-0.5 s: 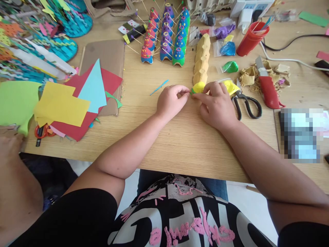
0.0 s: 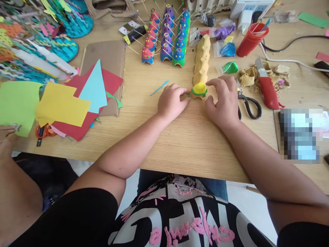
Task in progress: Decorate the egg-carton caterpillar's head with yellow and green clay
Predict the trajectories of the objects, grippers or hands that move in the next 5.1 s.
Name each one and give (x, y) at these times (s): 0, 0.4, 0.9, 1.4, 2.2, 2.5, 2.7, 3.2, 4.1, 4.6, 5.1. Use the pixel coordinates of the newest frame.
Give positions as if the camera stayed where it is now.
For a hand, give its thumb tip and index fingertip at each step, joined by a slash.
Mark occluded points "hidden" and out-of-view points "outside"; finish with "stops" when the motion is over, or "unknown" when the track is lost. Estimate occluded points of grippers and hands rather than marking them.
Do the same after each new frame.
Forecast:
yellow egg-carton caterpillar with yellow and green clay head: (202, 67) (202, 67) (202, 67) (202, 66) (202, 66) (202, 66) (203, 66) (204, 64) (199, 50) (199, 54) (200, 65)
thin blue sculpting tool: (160, 88) (160, 88) (160, 88) (160, 88) (160, 88) (160, 88) (160, 88) (160, 88) (160, 88) (183, 83) (228, 73)
left hand: (187, 97)/(189, 93) (187, 98)/(188, 96) (188, 97)/(190, 96) (188, 97)/(190, 97) (184, 94)/(189, 92) (187, 92)/(191, 87) (188, 89)/(192, 83) (183, 79)/(194, 77) (188, 81)/(198, 80) (188, 82)/(196, 78) (190, 84)/(195, 78)
right hand: (210, 97)/(204, 84) (207, 97)/(209, 79) (202, 99)/(205, 82) (200, 100)/(202, 83) (199, 98)/(203, 83) (199, 101)/(203, 86) (197, 99)/(205, 84) (197, 99)/(211, 80) (178, 75)/(174, 78) (142, 70)/(154, 72) (218, 72)/(226, 76)

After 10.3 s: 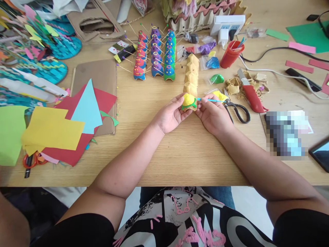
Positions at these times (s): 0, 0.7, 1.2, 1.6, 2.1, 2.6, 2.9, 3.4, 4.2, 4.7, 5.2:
left hand: (183, 96)/(186, 90) (185, 98)/(188, 94) (183, 97)/(187, 91) (184, 97)/(188, 91) (184, 98)/(188, 94) (184, 97)/(187, 92) (184, 98)/(188, 92) (182, 96)/(187, 91) (184, 97)/(188, 92) (184, 97)/(188, 97) (185, 97)/(189, 94)

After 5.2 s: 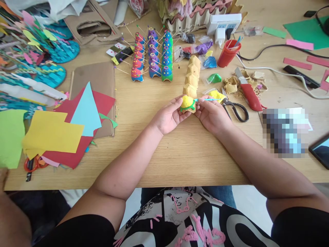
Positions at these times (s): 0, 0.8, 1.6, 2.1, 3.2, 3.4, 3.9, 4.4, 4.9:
right hand: (196, 98)/(202, 101) (195, 99)/(200, 102) (197, 97)/(203, 101) (194, 103)/(200, 106) (189, 105)/(198, 107) (193, 106)/(199, 108) (193, 104)/(201, 105) stops

